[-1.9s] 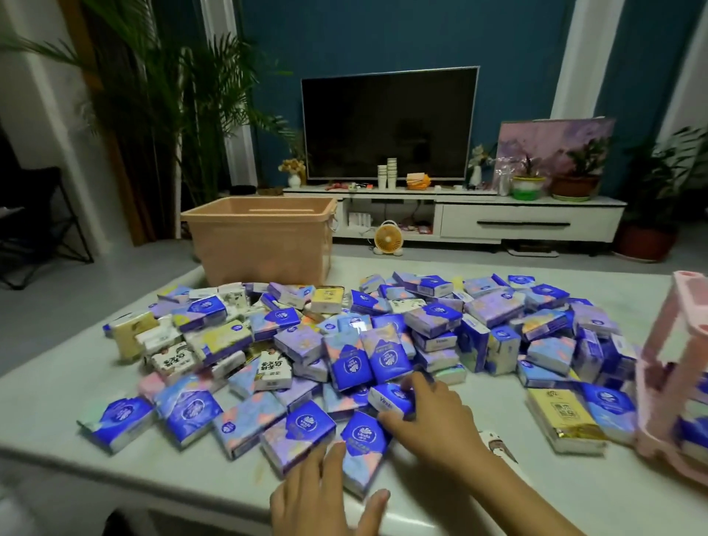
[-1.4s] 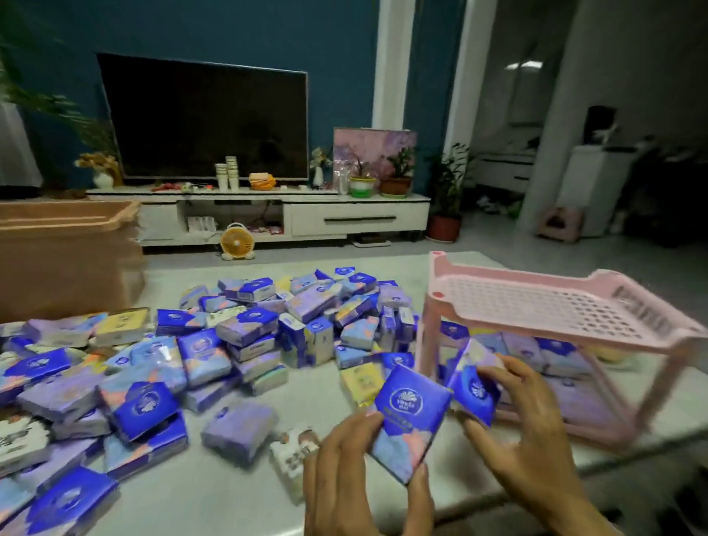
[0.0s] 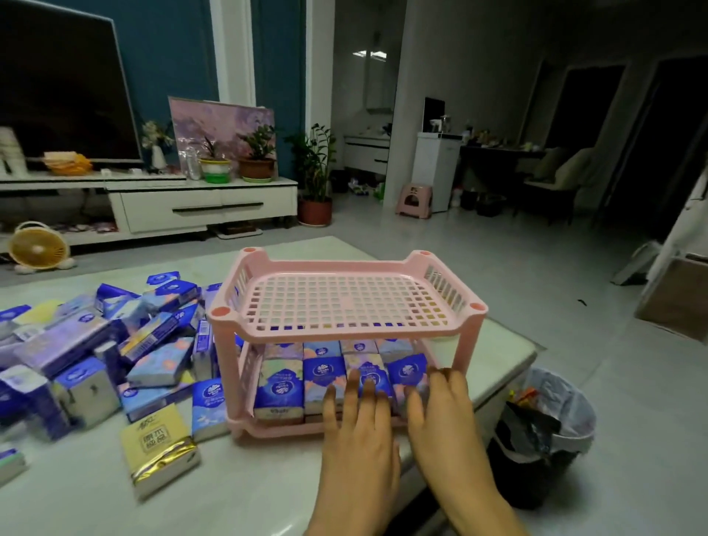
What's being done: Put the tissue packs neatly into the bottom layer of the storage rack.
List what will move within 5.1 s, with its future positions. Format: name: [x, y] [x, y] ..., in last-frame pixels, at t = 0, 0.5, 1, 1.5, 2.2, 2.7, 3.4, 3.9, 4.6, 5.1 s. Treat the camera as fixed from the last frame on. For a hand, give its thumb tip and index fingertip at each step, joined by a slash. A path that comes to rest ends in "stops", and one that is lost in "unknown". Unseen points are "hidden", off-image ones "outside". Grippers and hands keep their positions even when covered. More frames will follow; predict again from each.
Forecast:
blue and pastel tissue pack: [371, 377] [367, 382] [295, 433] stops
blue and lilac tissue pack: [407, 374] [401, 372] [395, 374] [410, 388] stops
blue-topped pocket tissue pack: outside outside outside outside outside outside [250, 489] [267, 409] [282, 344] [266, 359]
lavender tissue pack: outside outside outside outside outside outside [325, 399] [337, 340] [326, 346] hidden
left hand: [397, 465]/[385, 397] [379, 487]/[377, 400] [351, 426]/[349, 388] [332, 419]/[321, 407] outside outside outside/[263, 450] [310, 333]/[298, 304] [322, 396]/[307, 353] outside
right hand: [409, 379]/[415, 354] [404, 394]/[398, 354] [399, 373]/[386, 348] [362, 354]/[371, 331] [130, 486]/[111, 471] outside [297, 424]/[334, 389] [328, 342]/[346, 319] [333, 364]/[335, 333] outside

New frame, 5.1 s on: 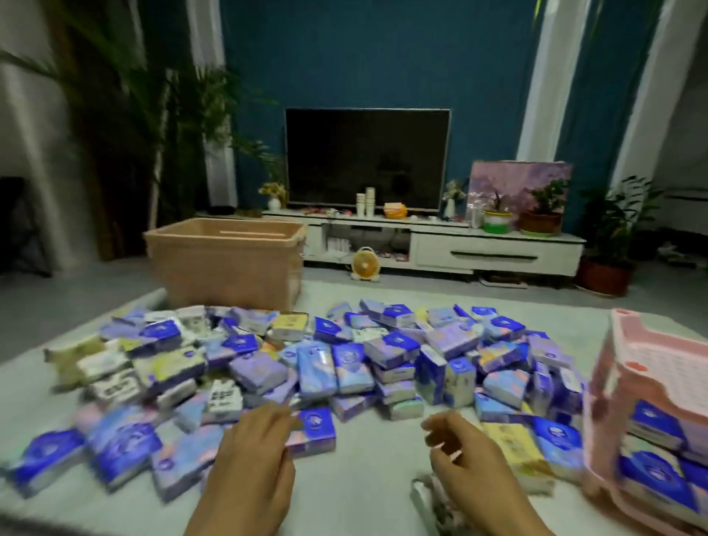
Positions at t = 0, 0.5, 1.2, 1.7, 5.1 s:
blue and purple tissue pack: hidden [233, 456] outside outside outside
blue and purple tissue pack: [312, 431] [288, 436] outside outside outside
left hand: [290, 460]/[310, 423] [248, 514]/[236, 476] outside/[701, 530] outside/[705, 434] outside
right hand: [427, 450]/[411, 431] [291, 449]/[276, 401] outside outside outside

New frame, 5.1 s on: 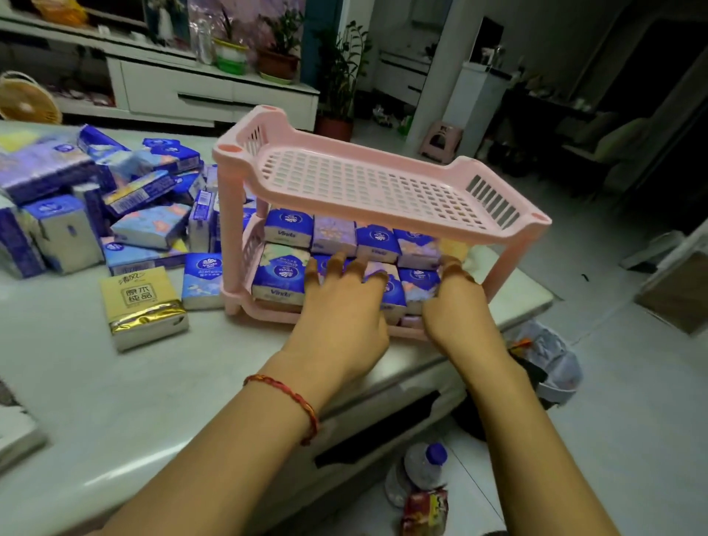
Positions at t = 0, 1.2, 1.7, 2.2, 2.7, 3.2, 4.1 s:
purple patterned tissue pack: hidden hidden hidden outside outside outside [357, 268]
left hand: [382, 299]/[387, 256] [379, 302]/[378, 264] [240, 376]/[267, 311] outside outside unknown
right hand: [433, 293]/[432, 263] [417, 283]/[408, 258] [334, 302]/[312, 303] outside outside unknown

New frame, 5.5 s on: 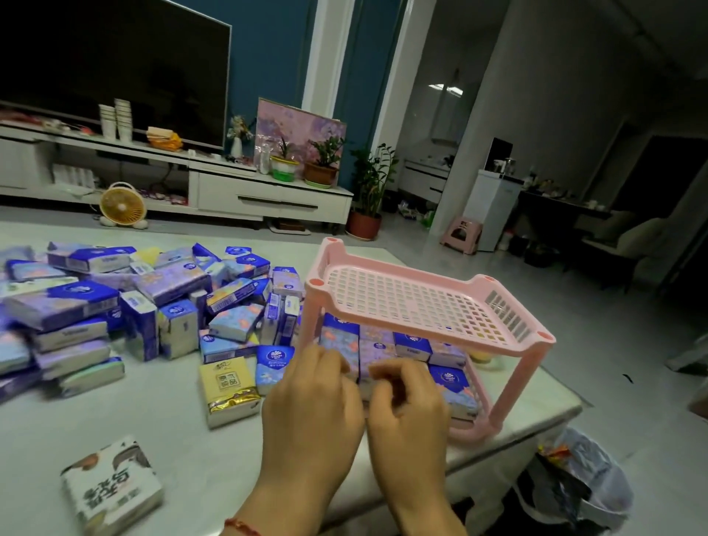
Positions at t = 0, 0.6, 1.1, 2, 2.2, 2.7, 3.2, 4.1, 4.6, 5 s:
blue and lilac tissue pack: [62, 303] [62, 303] [88, 299] [353, 402] [377, 406] [429, 389] [460, 390] [454, 373] stops
blue and yellow tissue pack: [139, 324] [139, 324] [246, 344] [434, 379] [423, 376] [417, 375] [411, 373] stops
left hand: [341, 392]/[343, 388] [131, 366]/[146, 342] [76, 305]/[22, 258] [371, 419]/[344, 384] [402, 420]/[369, 388] [450, 424]/[427, 376] [420, 400]/[389, 363] [393, 401]/[368, 361] [387, 407]/[368, 364] [408, 433]/[411, 389]
right hand: [377, 377]/[360, 373] [160, 326]/[178, 274] [117, 320]/[147, 299] [434, 401]/[456, 383] [425, 380]/[446, 386] [444, 404]/[440, 399] [475, 394]/[484, 390] [457, 393]/[464, 374] [447, 398]/[457, 373] [453, 407]/[472, 375]

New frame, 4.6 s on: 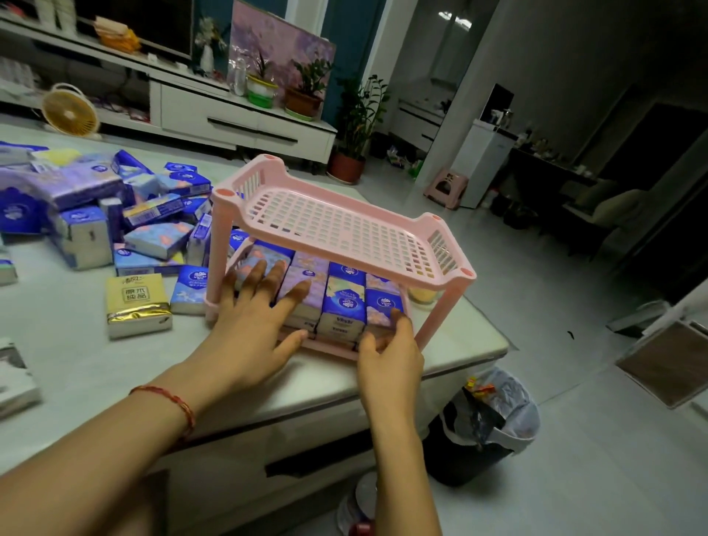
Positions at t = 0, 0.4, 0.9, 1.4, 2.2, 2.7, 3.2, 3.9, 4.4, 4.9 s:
blue and lilac tissue pack: [383, 306] [383, 310] [384, 308] hidden hidden hidden hidden [368, 301] stops
left hand: [306, 333]/[299, 293] [325, 358]/[338, 319] [320, 348]/[327, 309] [310, 251]/[303, 224] [322, 272]/[310, 241] unknown
right hand: [370, 329]/[386, 308] [374, 338]/[401, 311] [386, 334]/[402, 303] [359, 268]/[364, 258] [333, 277]/[346, 258] unknown

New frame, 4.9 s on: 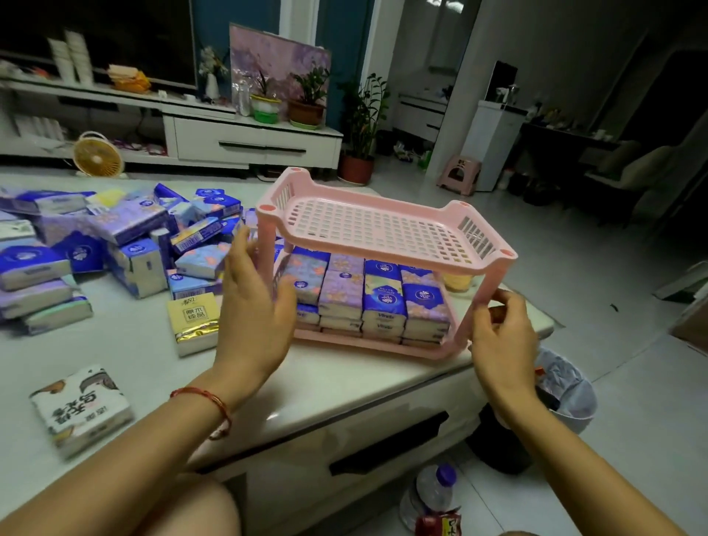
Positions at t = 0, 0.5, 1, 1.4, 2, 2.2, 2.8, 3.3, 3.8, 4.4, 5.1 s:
pink two-tier plastic storage rack: [378, 261] [365, 251] [356, 260] [360, 278] [357, 276] [355, 275] [355, 278] [354, 275] [358, 269] [368, 262] [371, 260]
left hand: [282, 270]/[255, 222] [294, 267]/[296, 258] [371, 330]/[380, 306] [241, 296]/[241, 272] [264, 260]/[302, 291] [259, 261]/[296, 291] [248, 247]/[295, 268] [247, 250]/[291, 266] [254, 245]/[304, 268] [275, 248]/[331, 262] [326, 309]/[315, 285]
right hand: [478, 292]/[481, 282] [456, 268]/[449, 258] [417, 332]/[412, 304] [422, 359]/[427, 331] [338, 378]/[367, 324] [351, 359]/[377, 326] [339, 360]/[381, 318] [326, 368]/[390, 316] [331, 383]/[373, 316] [359, 366]/[376, 311] [375, 324]/[395, 313]

